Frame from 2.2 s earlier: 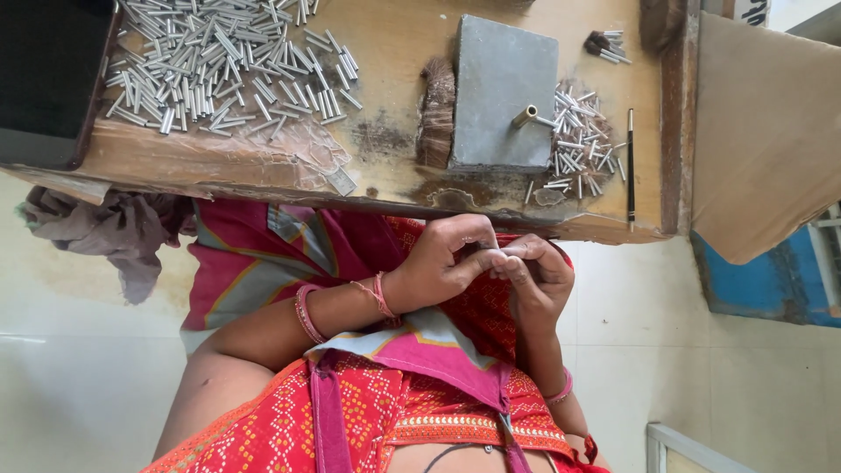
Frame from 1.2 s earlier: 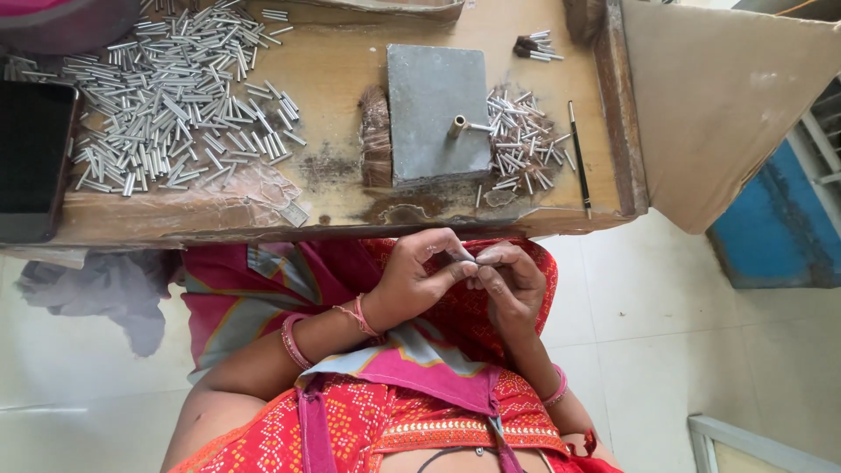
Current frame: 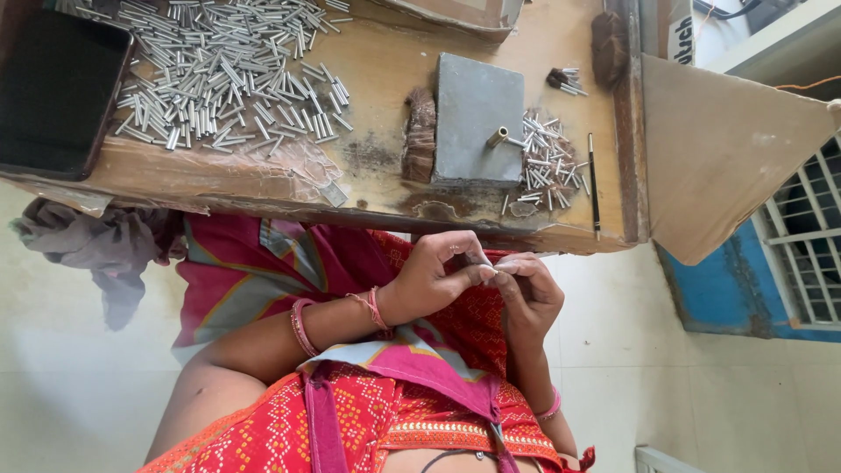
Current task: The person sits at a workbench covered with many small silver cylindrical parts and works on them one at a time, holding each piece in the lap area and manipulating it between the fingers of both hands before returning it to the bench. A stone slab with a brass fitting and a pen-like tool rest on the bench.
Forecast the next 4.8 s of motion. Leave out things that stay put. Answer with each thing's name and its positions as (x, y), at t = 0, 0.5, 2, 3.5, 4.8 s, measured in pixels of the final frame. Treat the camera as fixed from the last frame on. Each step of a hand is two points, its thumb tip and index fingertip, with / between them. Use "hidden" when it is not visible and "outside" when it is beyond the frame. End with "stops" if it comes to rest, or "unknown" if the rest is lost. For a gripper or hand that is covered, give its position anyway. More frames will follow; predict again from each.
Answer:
small silver tube: (493, 268) (495, 260) (493, 260) (518, 261) (505, 276)
left hand: (488, 271)/(479, 269) (490, 260)/(481, 262) (493, 256)/(487, 258) (506, 265)/(499, 267) (497, 280)/(484, 271)
right hand: (497, 273)/(503, 270) (500, 267)/(496, 265) (493, 263)/(488, 260) (519, 266)/(523, 262) (506, 279)/(513, 274)

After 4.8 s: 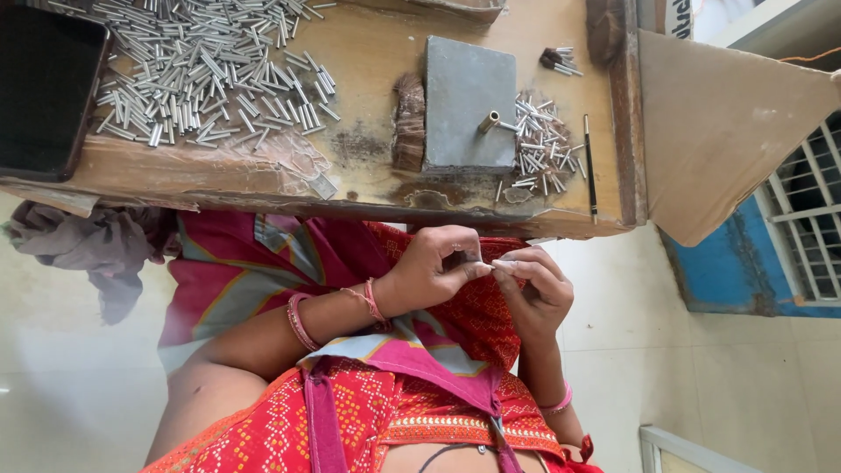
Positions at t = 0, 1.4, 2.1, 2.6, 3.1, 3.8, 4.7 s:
small silver tube: (494, 265) (492, 245) (501, 248) (500, 252) (493, 241) (488, 241) (481, 226)
left hand: (486, 270)/(473, 261) (492, 245)/(478, 244) (494, 249)/(488, 245) (492, 257)/(486, 253) (487, 250)/(481, 248) (486, 245)/(482, 246) (467, 232)/(469, 213)
right hand: (496, 269)/(503, 264) (485, 257)/(486, 253) (500, 256)/(507, 253) (506, 253)/(510, 248) (501, 248)/(508, 238) (496, 242)/(500, 234) (496, 227)/(498, 221)

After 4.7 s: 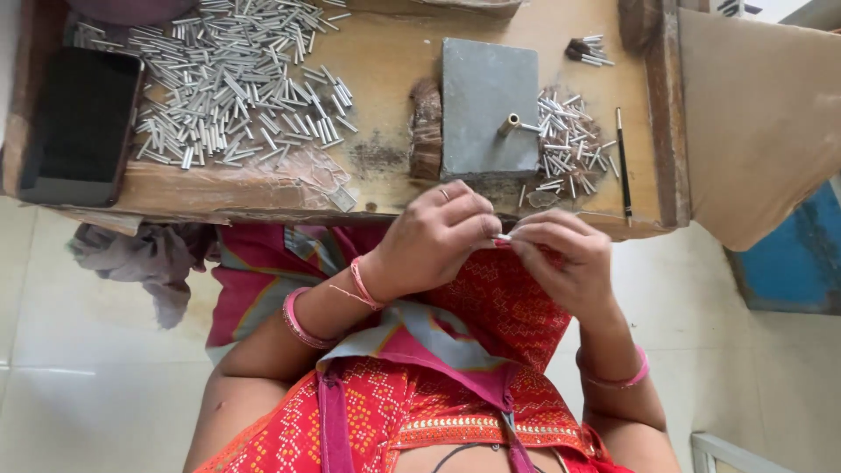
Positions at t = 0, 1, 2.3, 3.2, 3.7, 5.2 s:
small silver tube: (502, 239) (424, 147) (471, 208) (450, 199) hidden hidden
left hand: (487, 245)/(488, 227) (413, 165)/(416, 144) (457, 209)/(456, 204) (449, 199)/(448, 203) (352, 133)/(361, 118) (485, 227)/(474, 219)
right hand: (518, 239)/(519, 233) (439, 169)/(437, 158) (478, 209)/(484, 206) (452, 211)/(454, 206) (463, 203)/(465, 197) (514, 224)/(512, 218)

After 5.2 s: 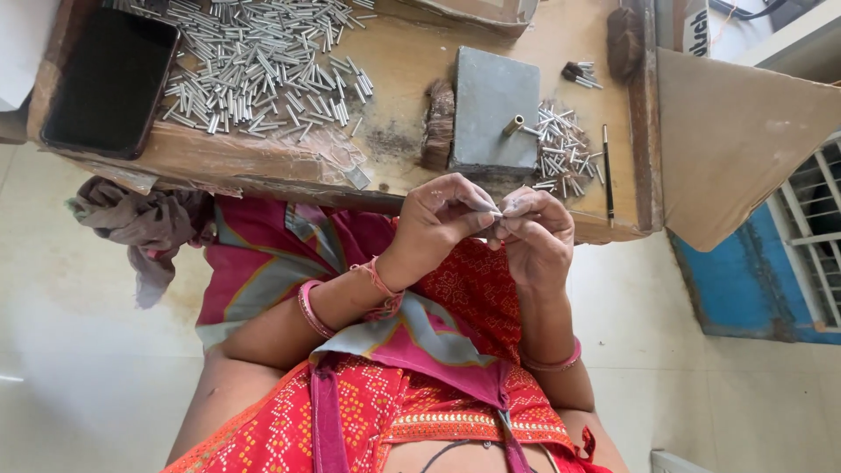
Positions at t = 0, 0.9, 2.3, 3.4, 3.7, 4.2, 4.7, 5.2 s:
small silver tube: (497, 213) (498, 216) (514, 228) (499, 234) (485, 213) hidden hidden hidden
left hand: (490, 217)/(482, 209) (490, 220)/(479, 213) (507, 229)/(491, 231) (490, 236)/(476, 229) (486, 214)/(471, 219) (442, 84)/(429, 47) (458, 44)/(460, 43) (431, 130)/(435, 108)
right hand: (516, 217)/(516, 210) (517, 222)/(515, 213) (511, 232)/(521, 226) (498, 239)/(511, 234) (479, 216)/(484, 213) (536, 136)/(547, 126) (441, 141)/(443, 132) (448, 133)/(448, 124)

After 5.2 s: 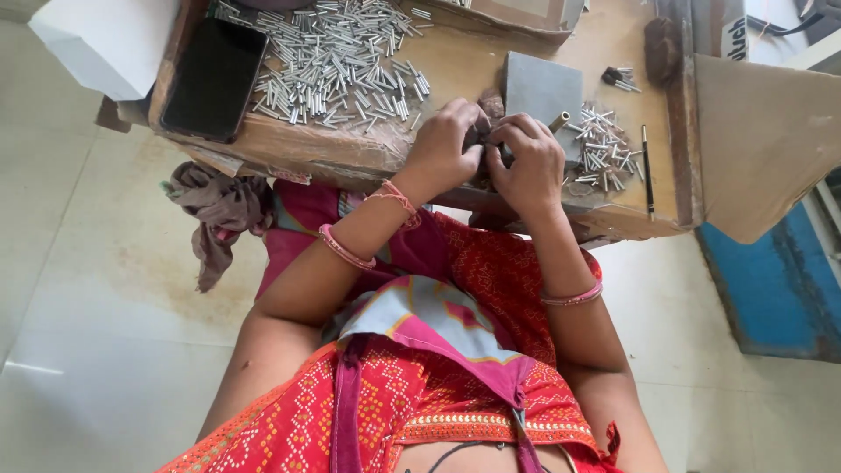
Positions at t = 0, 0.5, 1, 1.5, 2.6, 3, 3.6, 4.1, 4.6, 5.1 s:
small silver tube: hidden hidden hidden hidden hidden hidden hidden (523, 229) (536, 238) (532, 251)
small tuft of brown bristles: (482, 134) (509, 177) (514, 193) (520, 232) (472, 191) (501, 219) (498, 234) (519, 235) hidden hidden
left hand: (474, 145)/(479, 125) (496, 181)/(504, 148) (509, 185)/(504, 182) (517, 231)/(513, 226) (471, 186)/(469, 185) (495, 220)/(489, 218) (402, 128)/(406, 118) (511, 229)/(522, 225) (518, 253)/(538, 238) (524, 264)/(538, 249)
right hand: (490, 147)/(491, 139) (531, 175)/(532, 171) (503, 234)/(502, 230) (524, 242)/(538, 222) (486, 198)/(498, 165) (509, 227)/(512, 218) (499, 234)/(502, 230) (529, 236)/(526, 231) (540, 244)/(537, 244) (542, 256)/(534, 250)

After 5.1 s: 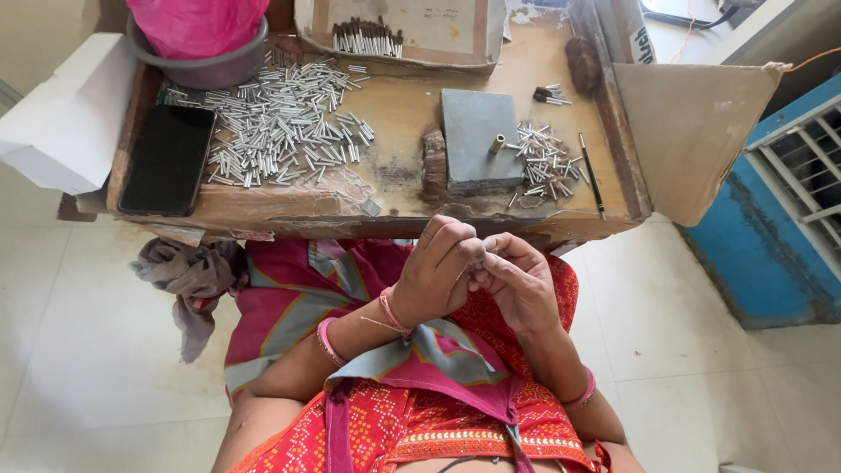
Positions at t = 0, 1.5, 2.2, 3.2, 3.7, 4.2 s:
small silver tube: (482, 250) (473, 242) (488, 246) (495, 242) (495, 242) (500, 249)
left hand: (473, 262)/(480, 246) (464, 243)/(469, 235) (478, 251)/(485, 241) (485, 243)/(489, 235) (485, 253)/(493, 235) (488, 252)/(498, 245)

